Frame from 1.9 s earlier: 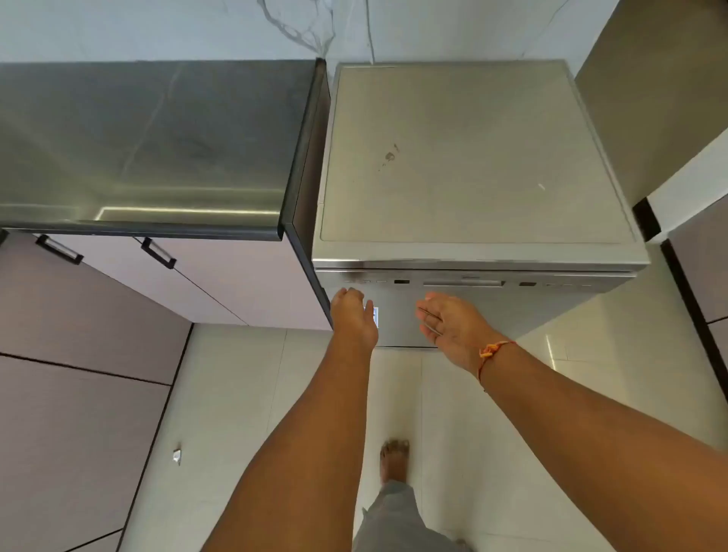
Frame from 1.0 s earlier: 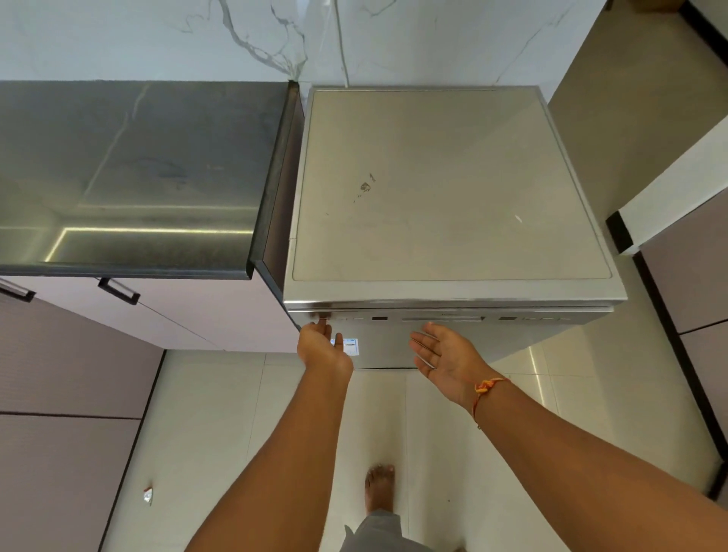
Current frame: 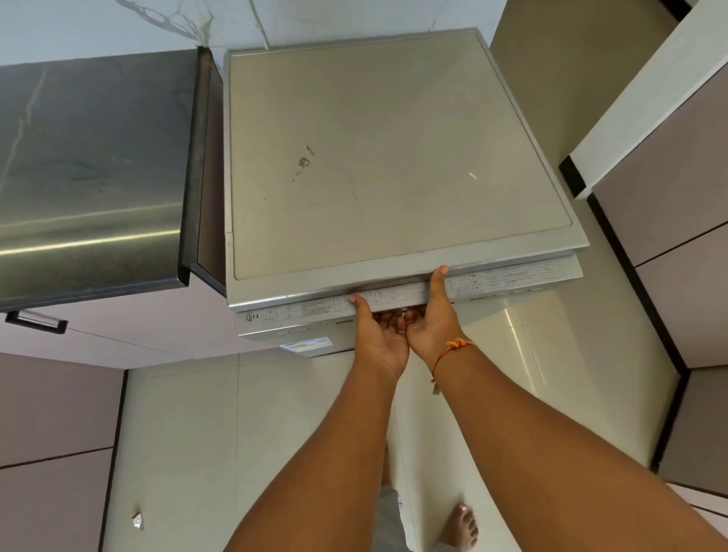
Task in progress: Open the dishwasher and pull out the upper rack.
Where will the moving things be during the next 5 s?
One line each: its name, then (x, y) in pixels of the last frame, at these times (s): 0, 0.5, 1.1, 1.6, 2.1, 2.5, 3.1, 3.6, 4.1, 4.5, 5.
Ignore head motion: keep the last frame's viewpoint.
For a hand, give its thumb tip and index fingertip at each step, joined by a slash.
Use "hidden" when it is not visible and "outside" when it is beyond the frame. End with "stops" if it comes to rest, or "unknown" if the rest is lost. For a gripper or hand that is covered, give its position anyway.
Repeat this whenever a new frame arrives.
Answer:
steel dishwasher door: (404, 305) (418, 341) (423, 388) (422, 423) (416, 423) (408, 425) (408, 440) stops
upper wire dish rack: hidden (395, 286) (395, 286) (395, 286) (395, 286) (395, 286) (395, 286) (395, 286) (393, 279) (398, 296) (410, 331)
left hand: (356, 288)/(391, 293) (372, 352)/(394, 351) (421, 442)/(388, 393) (422, 530)/(405, 500) (423, 539)/(405, 542) (413, 533)/(402, 535) (389, 397)/(388, 402) (369, 306)/(362, 281) (364, 302)/(365, 300) (364, 350)/(372, 348) (380, 415)/(389, 405)
right hand: (438, 262)/(406, 281) (439, 340)/(464, 303) (452, 435)/(457, 387) (465, 524)/(469, 493) outside/(464, 546) (437, 547)/(454, 539) (404, 393)/(414, 381) (420, 300)/(430, 285) (429, 293)/(428, 289) (447, 331)/(440, 323) (461, 391)/(453, 385)

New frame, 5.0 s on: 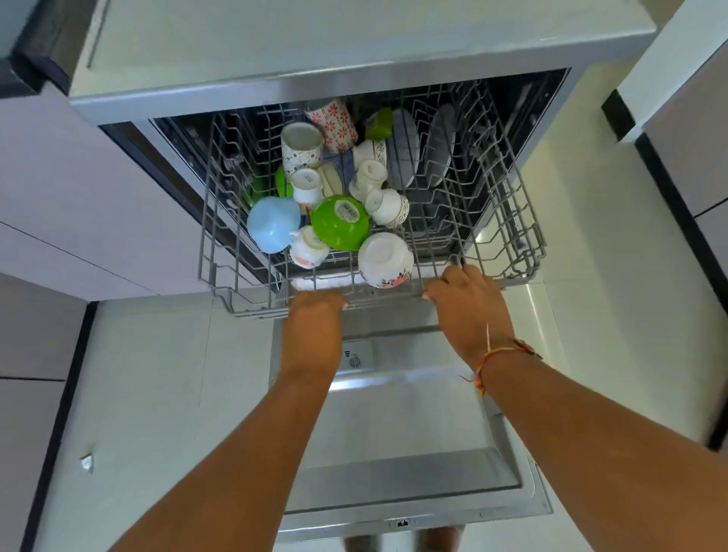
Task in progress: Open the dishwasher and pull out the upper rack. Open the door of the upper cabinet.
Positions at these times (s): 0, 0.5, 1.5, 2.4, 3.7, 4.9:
upper wire dish rack: (370, 205) (374, 217) (374, 252) (366, 251) stops
left hand: (327, 327)/(340, 314) (332, 356)/(342, 345) (325, 406)/(340, 406) (358, 416)/(307, 367) unknown
right hand: (439, 293)/(431, 292) (449, 332)/(441, 329) (456, 386)/(450, 387) (401, 397)/(430, 338) unknown

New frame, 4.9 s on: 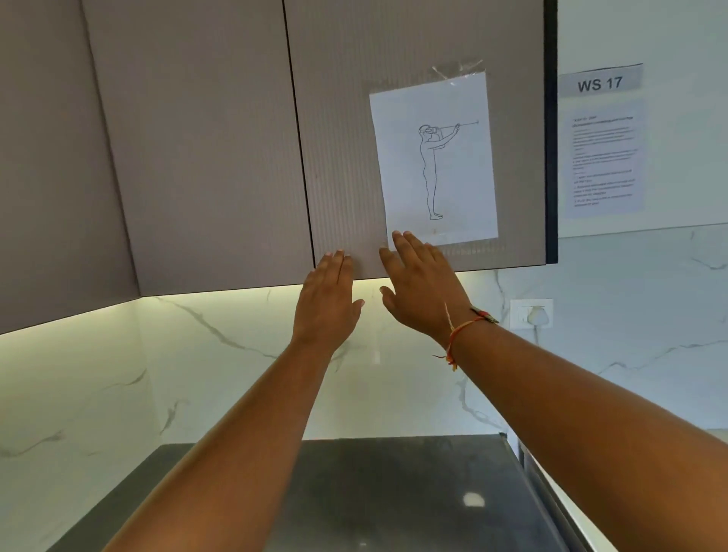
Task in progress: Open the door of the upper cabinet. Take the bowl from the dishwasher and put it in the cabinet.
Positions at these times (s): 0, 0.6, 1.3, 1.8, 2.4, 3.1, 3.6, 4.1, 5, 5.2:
brown cabinet door with paper drawing: (421, 131) (412, 159) (409, 104) (488, 24) outside (725, 120) hidden hidden hidden hidden
left hand: (364, 299)/(346, 256) (336, 278)/(351, 244) (334, 295)/(318, 242) (440, 333)/(423, 234) outside/(712, 216) outside outside outside outside outside
right hand: (380, 286)/(384, 247) (377, 275)/(366, 240) (384, 293)/(353, 247) (421, 323)/(396, 239) outside outside outside outside outside outside

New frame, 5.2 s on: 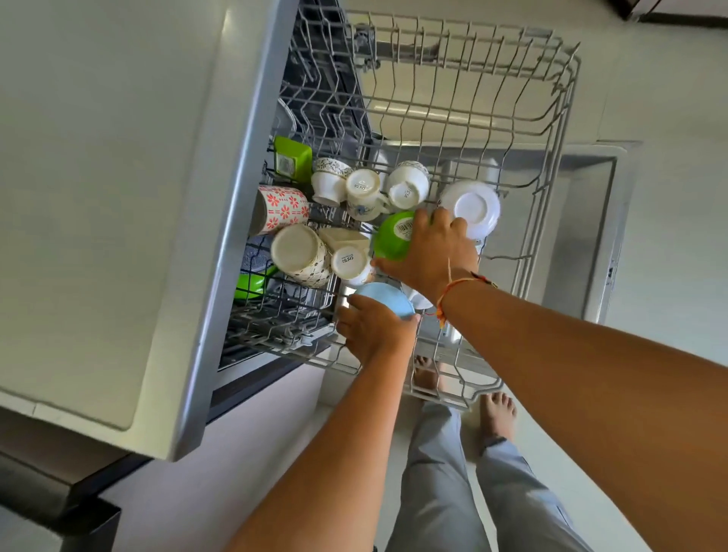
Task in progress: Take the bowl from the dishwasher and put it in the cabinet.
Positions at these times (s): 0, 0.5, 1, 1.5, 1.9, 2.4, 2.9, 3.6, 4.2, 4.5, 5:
light blue bowl: (383, 305) (391, 309) (386, 336) hidden hidden hidden hidden hidden hidden hidden hidden
round green bowl: (398, 236) (397, 232) (444, 276) hidden hidden hidden hidden hidden hidden hidden hidden
left hand: (417, 315)/(354, 299) (419, 315)/(361, 301) (440, 346)/(341, 330) unknown
right hand: (374, 262)/(424, 215) (370, 257)/(422, 220) (409, 314)/(467, 232) unknown

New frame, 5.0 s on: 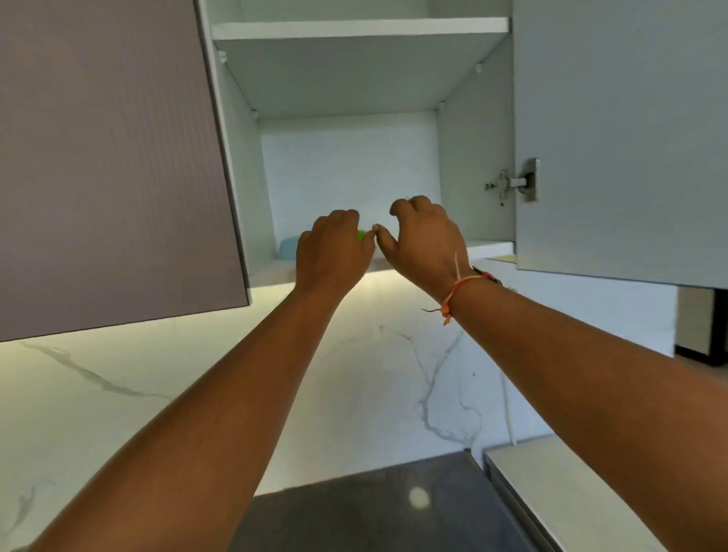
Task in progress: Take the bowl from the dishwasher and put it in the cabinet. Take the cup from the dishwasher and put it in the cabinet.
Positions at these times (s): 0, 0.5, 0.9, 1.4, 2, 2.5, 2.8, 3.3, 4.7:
left hand: (372, 229)/(354, 217) (509, 411)/(491, 408) outside unknown
right hand: (378, 224)/(395, 213) (548, 408)/(561, 403) outside unknown

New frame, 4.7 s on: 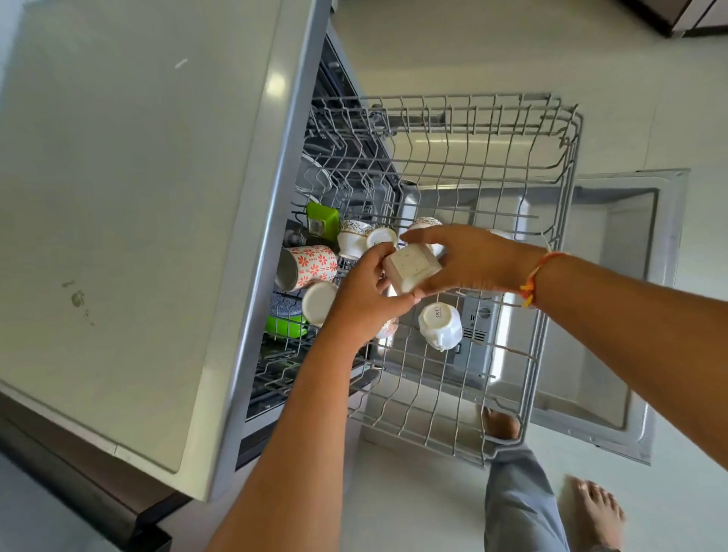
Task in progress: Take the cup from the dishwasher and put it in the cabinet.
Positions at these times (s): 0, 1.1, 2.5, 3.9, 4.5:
small square cream dish: (412, 267) (446, 234) hidden hidden hidden
small square green dish: (323, 221) (322, 204) hidden hidden hidden
left hand: (418, 301)/(400, 254) (341, 202)/(309, 203) unknown
right hand: (414, 298)/(399, 233) (428, 249)/(451, 210) unknown

